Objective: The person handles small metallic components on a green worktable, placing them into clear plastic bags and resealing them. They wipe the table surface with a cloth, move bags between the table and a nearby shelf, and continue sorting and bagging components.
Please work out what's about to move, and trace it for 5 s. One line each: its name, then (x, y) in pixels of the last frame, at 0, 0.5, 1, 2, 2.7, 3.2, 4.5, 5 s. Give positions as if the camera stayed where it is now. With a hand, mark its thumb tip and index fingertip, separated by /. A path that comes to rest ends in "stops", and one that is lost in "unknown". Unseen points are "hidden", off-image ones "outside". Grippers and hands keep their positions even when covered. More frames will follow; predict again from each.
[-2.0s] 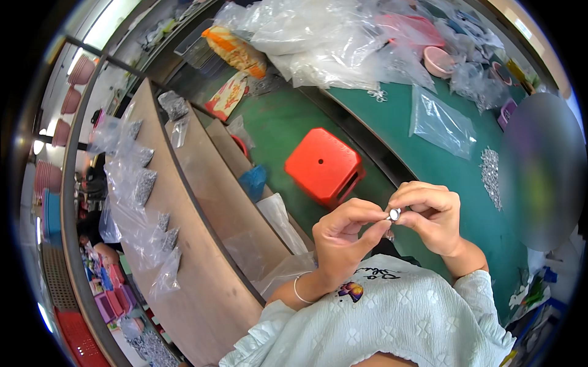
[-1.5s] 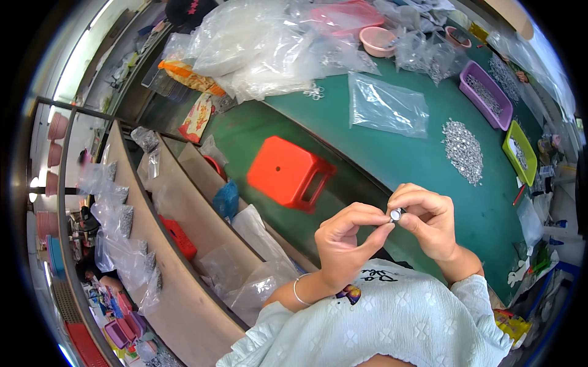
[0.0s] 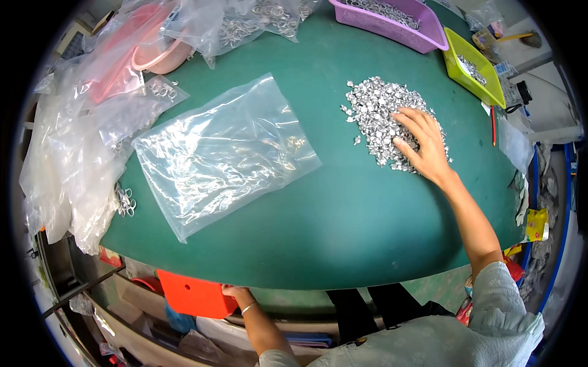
red plastic stool: (197, 294) (282, 306) (327, 308) hidden hidden hidden hidden hidden
pile of small silver components: (391, 122) (393, 128) (401, 136) (395, 140) (400, 140) stops
small round silver component: hidden hidden hidden hidden (430, 214) (483, 259) (504, 263) (502, 265)
left hand: (225, 281)/(224, 277) (307, 300)/(304, 288) (330, 278)/(332, 276) (279, 267)/(274, 263) (359, 292)/(369, 278) (475, 265)/(489, 250) (492, 269)/(508, 255) (490, 273)/(507, 258)
right hand: (398, 140)/(398, 117) (412, 184)/(409, 163) (439, 179)/(435, 158) (417, 137)/(421, 128) (438, 206)/(432, 205) (485, 263)/(483, 259) (508, 261)/(508, 261) (505, 265)/(504, 263)

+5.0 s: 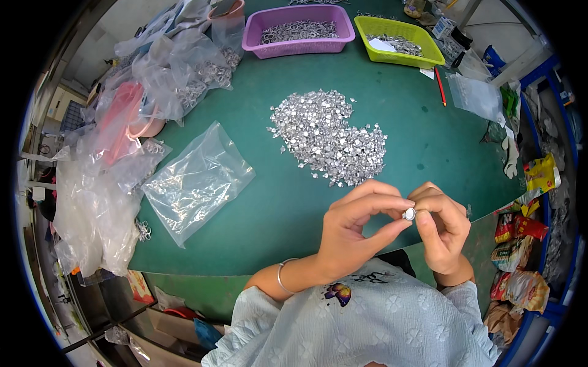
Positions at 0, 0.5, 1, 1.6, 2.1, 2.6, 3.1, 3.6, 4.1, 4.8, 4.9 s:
small round silver component: (410, 214) (405, 218) (407, 223) (401, 230) (402, 229) (397, 233) (391, 229) (393, 233) (362, 212) hidden hidden
left hand: (401, 226)/(408, 204) (396, 225)/(402, 207) (392, 226)/(398, 218) (392, 237)/(393, 230) (392, 235)/(399, 220) (388, 242)/(397, 220) (386, 238)/(391, 222) (385, 242)/(394, 223) (360, 220)/(361, 207) (317, 174)/(319, 164) (316, 183)/(319, 173)
right hand: (414, 213)/(412, 211) (408, 219)/(414, 217) (406, 227)/(412, 225) (404, 232)/(409, 231) (405, 232)/(409, 230) (398, 234)/(402, 229) (397, 231)/(399, 226) (402, 234)/(396, 237) (376, 212)/(374, 210) (349, 196)/(342, 175) (350, 195)/(344, 182)

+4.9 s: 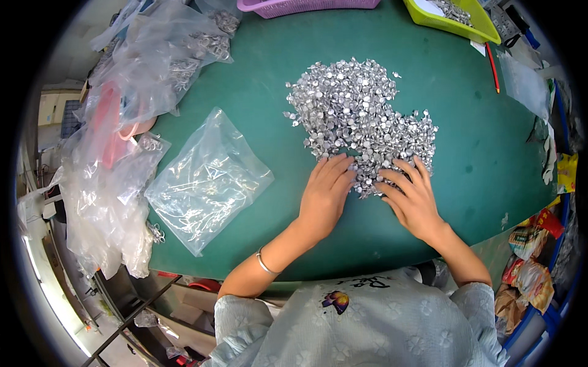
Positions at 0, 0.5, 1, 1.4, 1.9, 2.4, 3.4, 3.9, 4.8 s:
small round silver component: hidden hidden (389, 221) (378, 224) (365, 227) (354, 230) hidden hidden (356, 241)
small round silver component: hidden hidden (417, 215) (412, 236) (414, 251) (382, 223) hidden hidden hidden
small round silver component: hidden hidden hidden hidden hidden hidden hidden (376, 195) (381, 235)
left hand: (349, 183)/(354, 172) (350, 209)/(356, 197) (389, 230)/(395, 213) (403, 246)/(408, 229) (402, 255)/(407, 247) (373, 228)/(375, 223) (373, 216)/(376, 205) (362, 208)/(365, 194) (378, 245)/(380, 229)
right hand: (389, 198)/(382, 184) (414, 194)/(415, 184) (412, 224)/(413, 207) (410, 241)/(408, 233) (422, 248)/(409, 245) (407, 200)/(406, 195) (368, 149)/(364, 145) (381, 194)/(376, 187) (387, 242)/(390, 233)

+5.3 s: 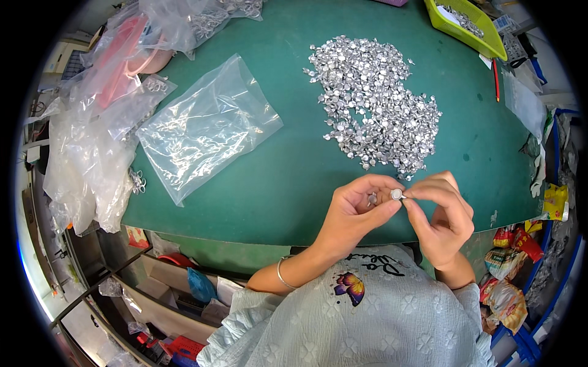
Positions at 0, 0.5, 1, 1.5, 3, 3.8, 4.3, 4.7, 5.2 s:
small round silver component: (372, 198) (370, 202) (380, 205) (396, 206) hidden hidden hidden hidden hidden
small round silver component: (396, 195) (400, 200) (415, 204) (430, 207) outside outside outside stops
left hand: (395, 205)/(398, 189) (397, 212)/(400, 193) (410, 218)/(418, 195) (424, 220)/(432, 196) (379, 142)/(381, 120) (371, 147)/(373, 134) (368, 156)/(377, 149) stops
right hand: (405, 200)/(414, 192) (407, 203)/(418, 197) (420, 208)/(432, 194) (437, 210)/(449, 198) outside outside outside stops

